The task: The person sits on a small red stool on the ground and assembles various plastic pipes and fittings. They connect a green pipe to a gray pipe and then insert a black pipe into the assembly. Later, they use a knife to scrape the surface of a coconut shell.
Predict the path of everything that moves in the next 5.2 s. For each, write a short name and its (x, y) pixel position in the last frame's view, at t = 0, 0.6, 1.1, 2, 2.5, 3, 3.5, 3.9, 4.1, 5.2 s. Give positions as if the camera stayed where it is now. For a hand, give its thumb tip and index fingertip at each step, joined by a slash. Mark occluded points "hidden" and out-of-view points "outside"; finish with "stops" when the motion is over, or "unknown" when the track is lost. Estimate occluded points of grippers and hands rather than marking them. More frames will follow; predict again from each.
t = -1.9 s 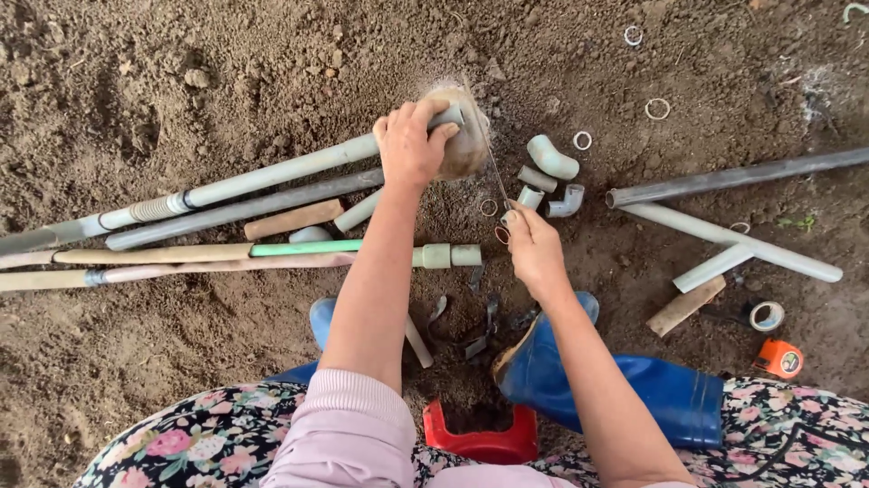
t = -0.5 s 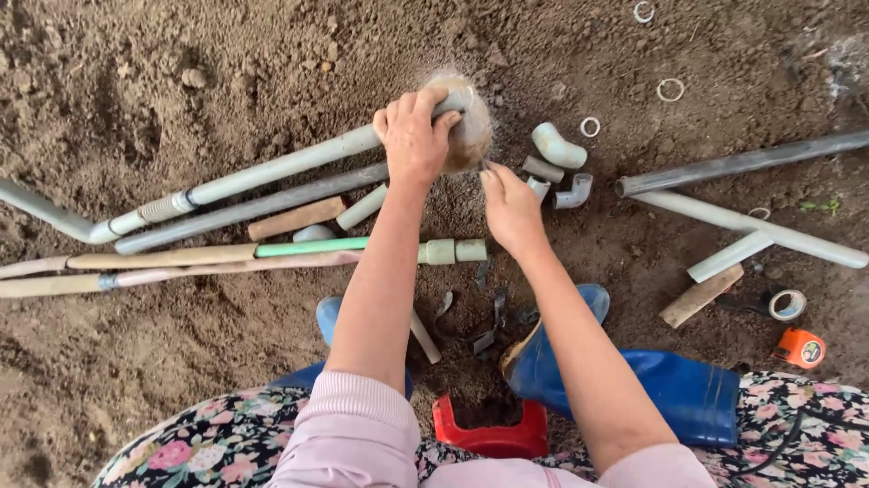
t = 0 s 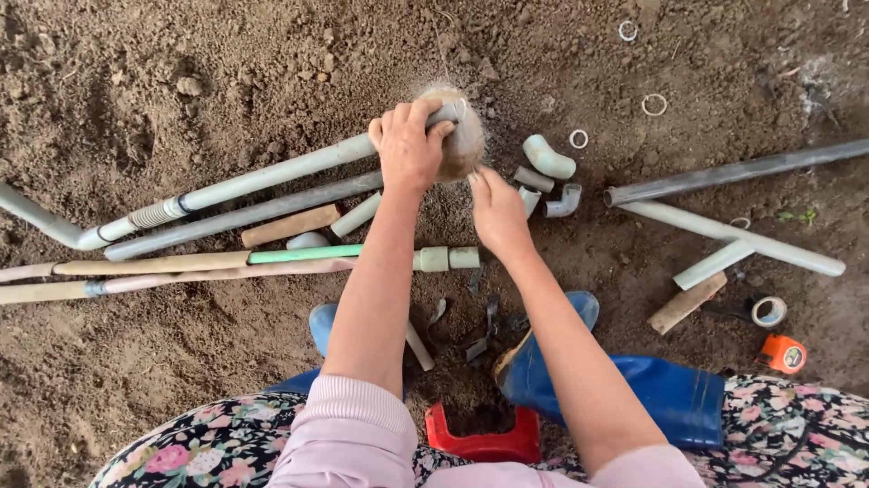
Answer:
light gray PVC pipe with elbow and ribbed section: (244, 183) (245, 183) (245, 187) (247, 184) (243, 182) (243, 184) (246, 185) (255, 196) stops
saw blade with taped handle: (459, 115) (466, 144) (464, 133) (455, 116) (464, 146) (463, 139) (489, 130) (486, 133) (474, 144) (495, 168)
left hand: (455, 128)/(437, 109) (454, 125)/(439, 110) (454, 124)/(437, 107) (449, 115)/(433, 103) (445, 110)/(435, 104) (448, 112)/(435, 103) (453, 132)/(432, 115) (448, 135)/(435, 124) (446, 144)/(433, 125) (449, 157)/(438, 132)
right hand: (476, 174)/(475, 166) (477, 189)/(480, 180) (469, 184)/(475, 175) (474, 172)/(476, 165) (474, 189)/(475, 176) (477, 193)/(476, 187) (514, 209)/(510, 192) (519, 214)/(511, 192) (511, 213)/(506, 194) (526, 232)/(520, 217)

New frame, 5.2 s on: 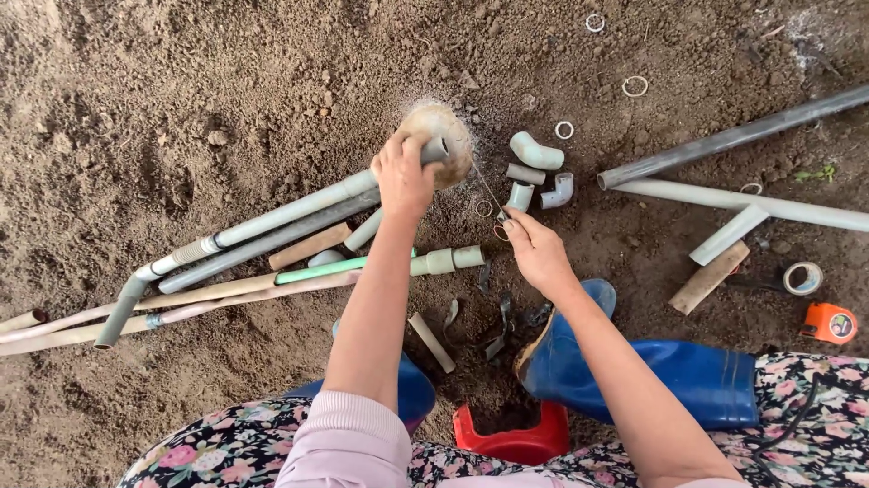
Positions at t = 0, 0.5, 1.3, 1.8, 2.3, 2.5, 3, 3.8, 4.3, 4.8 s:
saw blade with taped handle: (472, 163) (465, 158) (458, 174) (452, 165) (452, 165) (448, 131) (440, 130) (444, 142) (484, 134) (598, 168)
left hand: (439, 163)/(425, 142) (442, 150)/(421, 132) (439, 137)/(421, 126) (439, 138)/(422, 126) (439, 135)/(421, 125) (438, 135)/(421, 124) (437, 134)/(420, 124) (437, 136)/(420, 125) (438, 138)/(421, 122) (431, 163)/(415, 132)
right hand: (509, 218)/(506, 207) (500, 217)/(499, 204) (479, 218)/(477, 207) (467, 199)/(468, 187) (469, 209)/(470, 196) (468, 182)/(467, 174) (465, 188)/(466, 181) (458, 183)/(463, 176) (505, 200)/(511, 190) (540, 192)/(548, 171)

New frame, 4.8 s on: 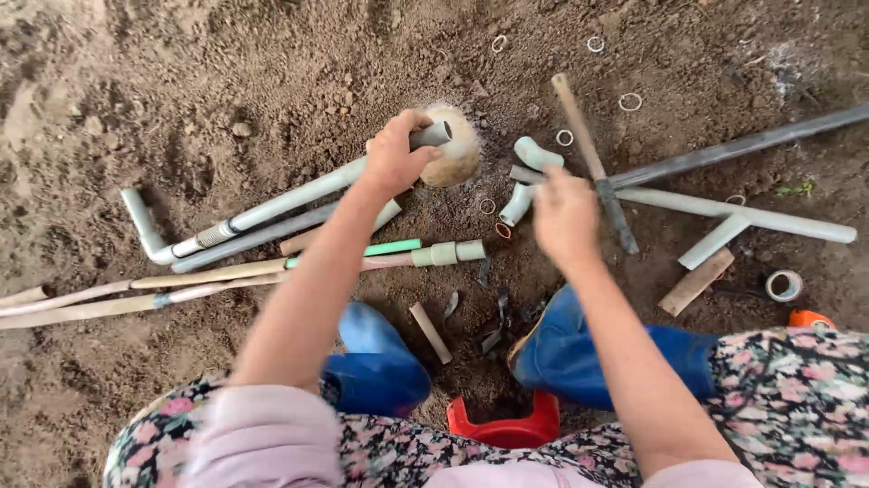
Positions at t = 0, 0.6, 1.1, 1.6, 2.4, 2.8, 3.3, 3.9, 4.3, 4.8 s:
light gray PVC pipe with elbow and ribbed section: (278, 206) (206, 283) (184, 299) (167, 275) (234, 255) (269, 240) (246, 251) (228, 248) stops
saw blade with taped handle: (593, 163) (593, 163) (593, 163) (593, 163) (593, 163) (593, 163) (593, 163) (603, 136) (765, 208) (685, 150)
left hand: (442, 155)/(429, 127) (397, 246)/(399, 210) (408, 228)/(396, 191) (383, 204)/(371, 171) (354, 234)/(343, 198) (237, 217)/(218, 186) (361, 277)/(358, 244) (355, 267)/(349, 234) stops
right hand: (540, 184)/(548, 167) (416, 239)/(409, 226) (480, 209)/(479, 212) (514, 196)/(502, 221) (417, 252)/(419, 243) (429, 234)/(436, 236) (397, 253)/(402, 250) (614, 216)/(635, 207) (685, 221)/(678, 228) (663, 223)/(661, 223)

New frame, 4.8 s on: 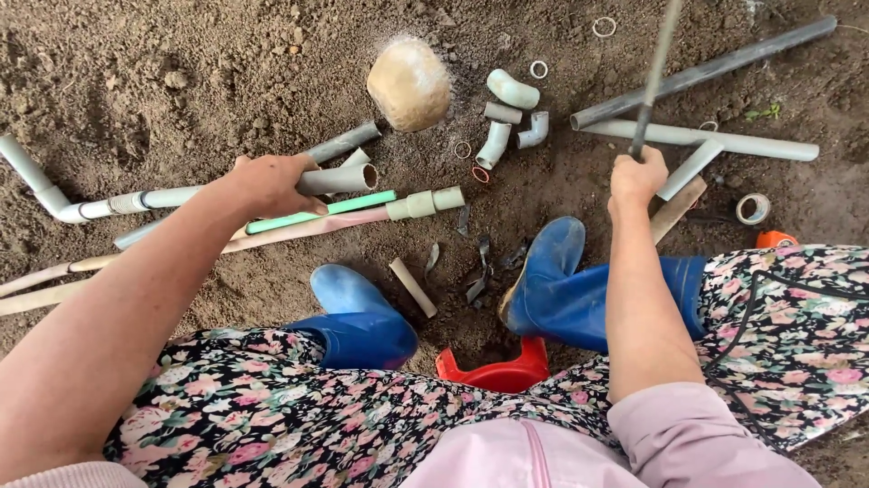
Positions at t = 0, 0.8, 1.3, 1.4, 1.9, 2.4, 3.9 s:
light gray PVC pipe with elbow and ribbed section: (182, 197) (195, 191) (153, 186) (148, 184) (118, 184) (106, 192) (134, 184)
saw blade with taped handle: (657, 70) (577, 116) stops
green pipe joined to tan and pink hose: (244, 229) (244, 229) (244, 229) (259, 224) (275, 233) (268, 238) (318, 190)
left hand: (327, 213)/(318, 178) (327, 210)/(318, 178) (321, 195)/(308, 168) (321, 197)/(307, 168) (326, 188)/(308, 155) (320, 186)/(300, 151) (307, 208)/(295, 203)
right hand: (636, 152)/(634, 153) (608, 150)/(622, 151) (427, 186)/(423, 181) (396, 194)/(392, 192) (368, 221)/(375, 217) (399, 232)/(395, 215) (411, 197)/(408, 160)

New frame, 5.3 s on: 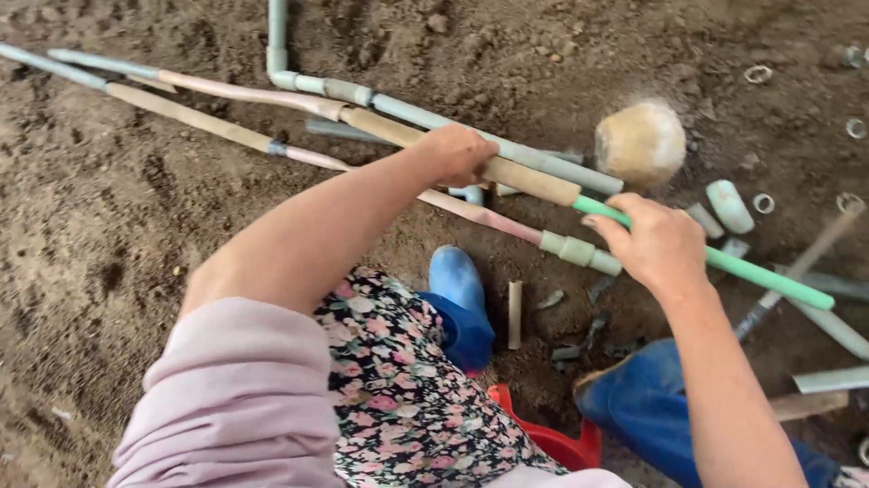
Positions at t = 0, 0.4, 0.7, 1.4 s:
green pipe joined to tan and pink hose: (563, 194) (557, 198) (556, 193) (615, 209)
left hand: (477, 179)/(478, 164) (461, 164)/(469, 123) (494, 214)/(510, 168) (381, 144)/(371, 130)
right hand: (589, 222)/(610, 209) (598, 222)/(609, 209) (600, 220)/(613, 203) (650, 203)/(672, 224)

